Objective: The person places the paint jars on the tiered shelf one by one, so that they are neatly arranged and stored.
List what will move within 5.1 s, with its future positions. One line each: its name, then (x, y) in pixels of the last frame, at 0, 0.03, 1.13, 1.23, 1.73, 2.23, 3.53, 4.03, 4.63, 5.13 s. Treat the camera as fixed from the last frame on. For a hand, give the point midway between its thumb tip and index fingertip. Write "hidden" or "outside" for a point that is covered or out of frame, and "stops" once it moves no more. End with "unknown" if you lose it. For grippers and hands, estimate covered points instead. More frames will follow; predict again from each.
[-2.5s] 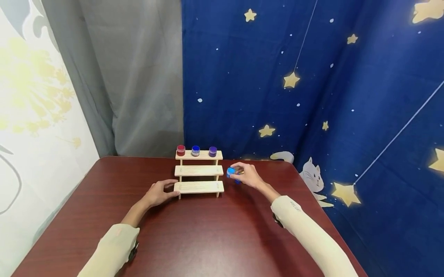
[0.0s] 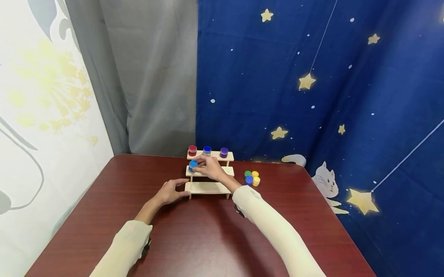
right hand: (188, 165) (188, 165) (197, 168) (199, 168) (211, 169) (220, 170) (244, 175) (253, 176) (254, 178) (253, 181)

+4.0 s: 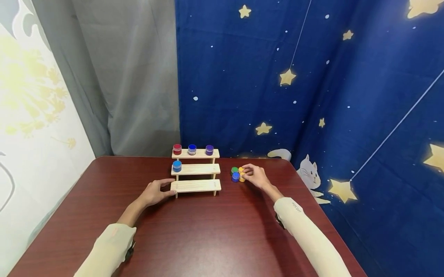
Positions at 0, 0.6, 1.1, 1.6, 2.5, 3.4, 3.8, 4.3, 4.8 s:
yellow paint jar: (242, 177) (243, 176) (243, 177) (243, 177) (242, 171) (233, 164) (224, 162) (211, 163) (201, 166)
right hand: (239, 172) (241, 174) (239, 177) (240, 177) (240, 172) (229, 163) (221, 161) (208, 162) (197, 165)

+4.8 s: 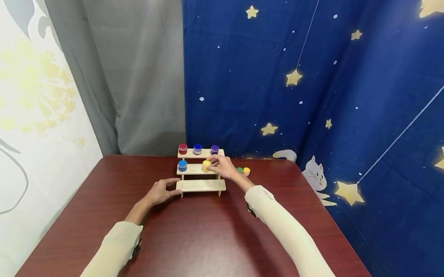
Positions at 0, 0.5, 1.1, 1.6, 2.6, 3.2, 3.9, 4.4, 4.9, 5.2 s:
right hand: (202, 165) (197, 165) (197, 165) (203, 166) (218, 168) (227, 172) (237, 175) stops

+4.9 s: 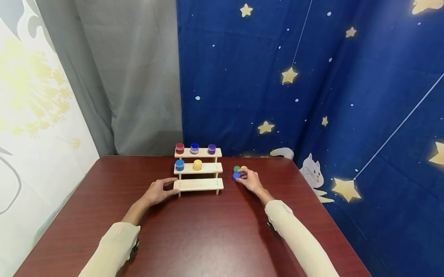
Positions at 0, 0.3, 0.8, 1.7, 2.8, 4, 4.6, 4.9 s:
royal blue paint jar: (237, 175) (236, 176) (233, 170) (222, 165) (214, 165) stops
right hand: (233, 176) (232, 176) (229, 170) (218, 165) (210, 163) (213, 164) (225, 167) (232, 169)

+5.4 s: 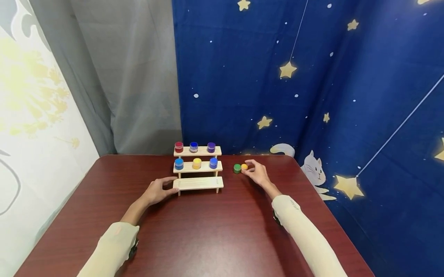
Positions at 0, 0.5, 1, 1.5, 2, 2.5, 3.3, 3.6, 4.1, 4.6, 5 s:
orange-yellow paint jar: (244, 167) (244, 168) (244, 167) (245, 169) (244, 168) (238, 170) (218, 176) (211, 178) (198, 179) (187, 180) (185, 181)
right hand: (240, 167) (240, 166) (239, 166) (240, 168) (239, 169) (232, 170) (212, 176) (205, 178) (191, 179) (181, 180) (178, 182)

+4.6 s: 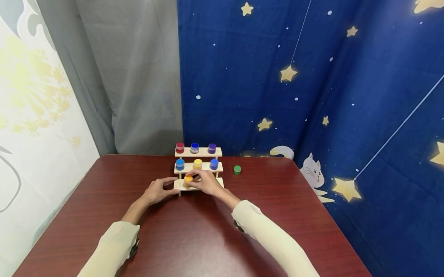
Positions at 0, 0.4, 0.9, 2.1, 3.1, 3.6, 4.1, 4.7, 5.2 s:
right hand: (182, 180) (179, 182) (179, 182) (206, 183) (228, 173) (235, 169) stops

